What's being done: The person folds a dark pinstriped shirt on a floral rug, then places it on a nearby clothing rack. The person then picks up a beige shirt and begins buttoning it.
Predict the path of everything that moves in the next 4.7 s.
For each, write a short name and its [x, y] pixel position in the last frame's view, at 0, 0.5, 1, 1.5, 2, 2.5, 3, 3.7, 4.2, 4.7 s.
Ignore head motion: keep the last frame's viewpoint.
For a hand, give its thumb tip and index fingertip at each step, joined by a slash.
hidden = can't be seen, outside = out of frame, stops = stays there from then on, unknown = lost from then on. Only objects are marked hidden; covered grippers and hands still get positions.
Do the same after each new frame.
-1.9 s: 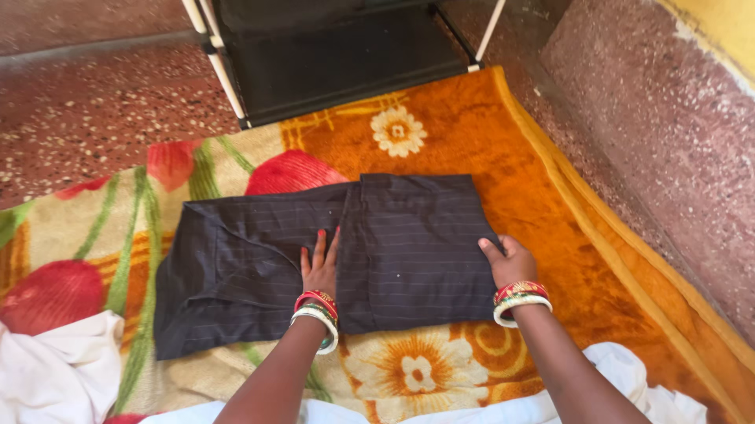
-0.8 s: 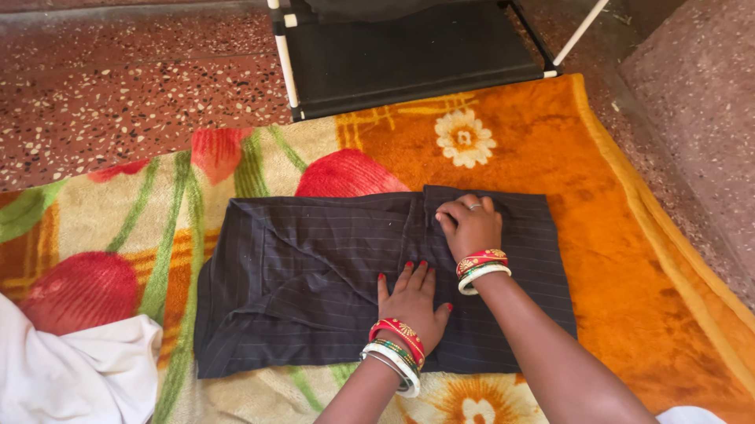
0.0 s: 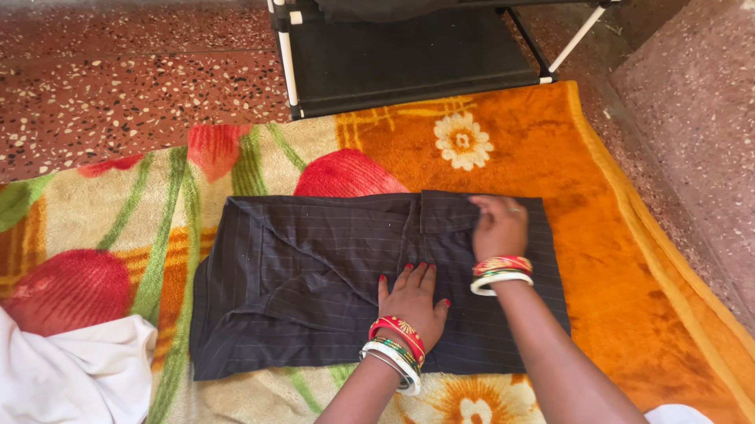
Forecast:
left hand: [444, 302]/[429, 264] [443, 305]/[433, 265] [444, 305]/[433, 264] [444, 303]/[431, 259] [439, 303]/[442, 254] [444, 300]/[430, 253] [440, 315]/[416, 262] [465, 336]/[449, 278] [464, 335]/[446, 276] [460, 332]/[446, 277]
right hand: [484, 208]/[475, 201] [479, 233]/[485, 219] [458, 234]/[465, 221] [451, 237]/[456, 229] [457, 270]/[453, 262] [458, 223]/[461, 209] [415, 245]/[431, 212] [480, 222]/[510, 198] [527, 295]/[563, 267] [524, 296]/[562, 271]

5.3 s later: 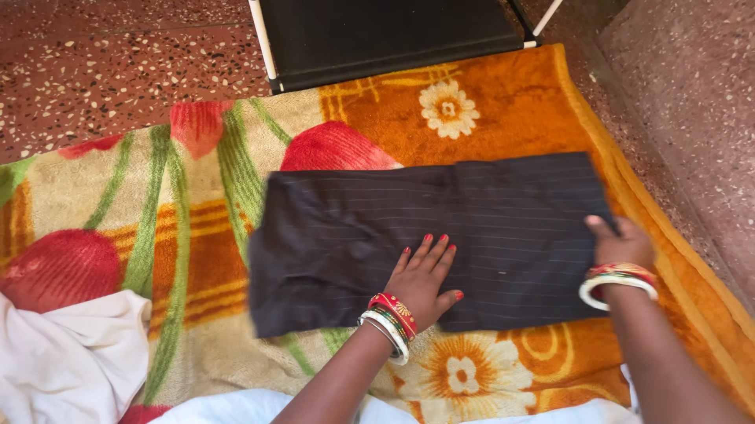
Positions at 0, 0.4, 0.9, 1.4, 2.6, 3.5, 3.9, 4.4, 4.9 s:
dark pinstriped shirt: [431, 245] [442, 259] [367, 266] [371, 257] [409, 240] [362, 275] [362, 275] [358, 273] [355, 277]
left hand: [460, 295]/[450, 246] [388, 236]/[368, 204] [270, 211]/[287, 225] [309, 219]/[314, 220] [341, 254]/[325, 242] [458, 322]/[473, 295] [453, 319]/[458, 314] [453, 319]/[457, 313] [451, 313]/[459, 300]
right hand: [589, 220]/[615, 220] [560, 207]/[583, 196] [330, 242]/[333, 216] [431, 228]/[431, 220] [468, 193]/[488, 180] [472, 288]/[473, 275] [462, 289]/[462, 279] [454, 315]/[443, 308] [455, 319]/[443, 312]

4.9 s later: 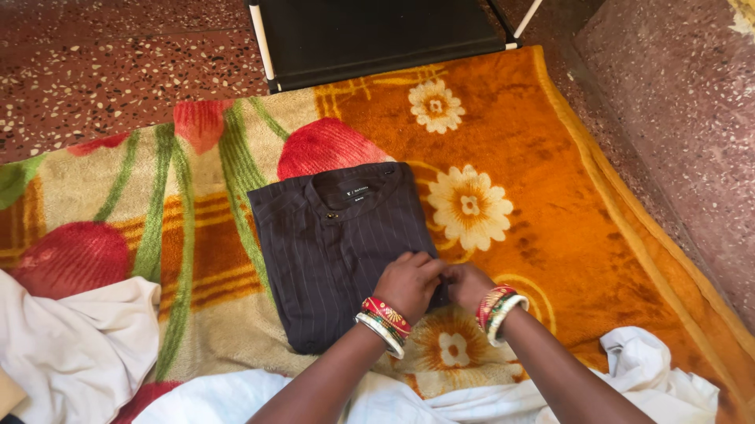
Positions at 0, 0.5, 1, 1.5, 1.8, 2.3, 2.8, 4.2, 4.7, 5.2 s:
left hand: [434, 282]/[442, 270] [420, 303]/[433, 280] [428, 306]/[434, 277] [428, 318]/[437, 273] [429, 326]/[443, 280] [446, 338]/[438, 270] [448, 341]/[441, 277] [257, 231]/[243, 214] [268, 221]/[253, 218] [306, 249]/[284, 253]
right hand: [441, 294]/[430, 288] [442, 233]/[441, 242] [405, 200]/[417, 200] [409, 184]/[414, 192] [405, 185]/[403, 185] [405, 174]/[405, 166] [408, 168]/[416, 154] [266, 208]/[265, 193] [309, 270]/[289, 242] [407, 225]/[430, 221]

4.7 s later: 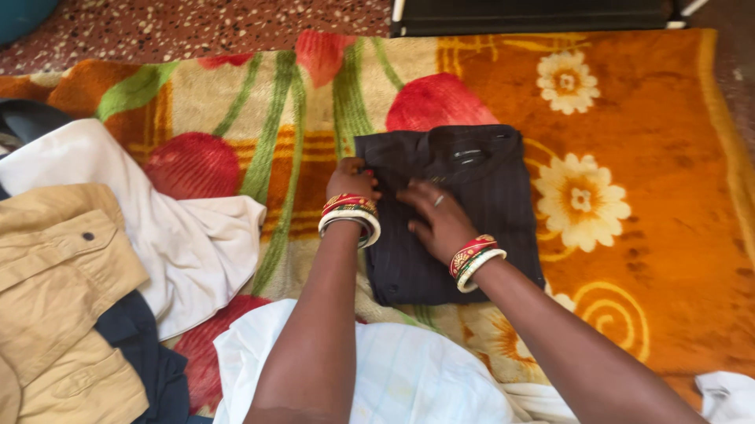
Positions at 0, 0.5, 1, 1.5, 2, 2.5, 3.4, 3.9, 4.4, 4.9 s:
dark pinstriped shirt: [451, 214] [452, 215] [545, 200] [542, 211] [539, 214] [538, 212] [535, 202] stops
left hand: [378, 168]/[362, 163] [404, 205]/[377, 204] [448, 191]/[444, 171] [456, 271]/[448, 261] [441, 270]/[442, 264] [462, 235]/[451, 234] [463, 206]/[445, 229] [468, 201]/[454, 196] [508, 232]/[487, 185] [542, 257]/[537, 200]
right hand: [409, 225]/[398, 192] [511, 206]/[531, 209] [614, 209]/[613, 201] [502, 250]/[507, 229] [502, 272]/[499, 248] [501, 269]/[498, 247] [509, 249]/[510, 223] [499, 220]/[497, 199] [514, 220]/[532, 189] [555, 239]/[595, 213]

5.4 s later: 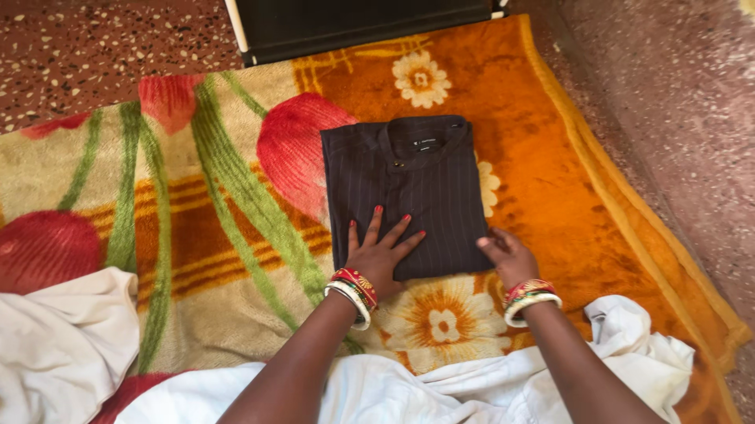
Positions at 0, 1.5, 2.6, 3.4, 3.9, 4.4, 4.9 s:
dark pinstriped shirt: [405, 198] [392, 215] [392, 218] [392, 218] [392, 218] [393, 213] [439, 111]
left hand: [405, 290]/[422, 234] [448, 322]/[458, 271] [456, 323]/[457, 270] [395, 247]/[383, 202] [373, 218]/[340, 180] [332, 181]/[322, 178] [319, 160]/[318, 149]
right hand: [482, 241]/[496, 228] [460, 205]/[468, 208] [436, 203]/[452, 177] [391, 226]/[424, 186] [406, 199]/[443, 163] [442, 153]/[467, 166] [539, 134]/[548, 84]

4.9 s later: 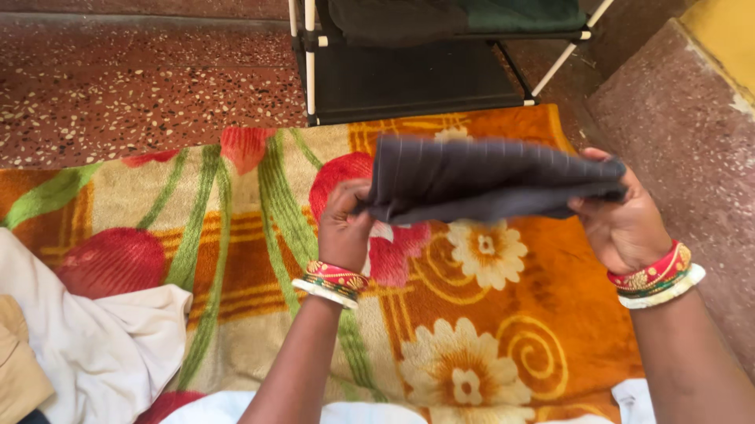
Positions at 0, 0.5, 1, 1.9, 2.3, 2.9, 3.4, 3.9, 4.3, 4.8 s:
dark pinstriped shirt: [490, 179] [438, 251] [443, 247] [443, 247] [443, 247] [438, 253] [447, 256] [463, 233] [447, 270] [447, 274]
left hand: [382, 208]/[383, 199] [387, 288]/[371, 266] [390, 292]/[380, 267] [431, 281]/[413, 236] [428, 282]/[397, 235] [399, 248]/[365, 230] [405, 246]/[404, 241] [377, 239]/[391, 244] [438, 294]/[435, 251] [429, 264]/[402, 218]
right hand: [578, 208]/[588, 167] [510, 300]/[509, 291] [483, 307]/[479, 290] [457, 248]/[488, 229] [411, 227]/[433, 195] [487, 257]/[520, 244] [492, 248]/[484, 242] [557, 237]/[537, 241] [496, 253]/[492, 237] [466, 231]/[476, 209]

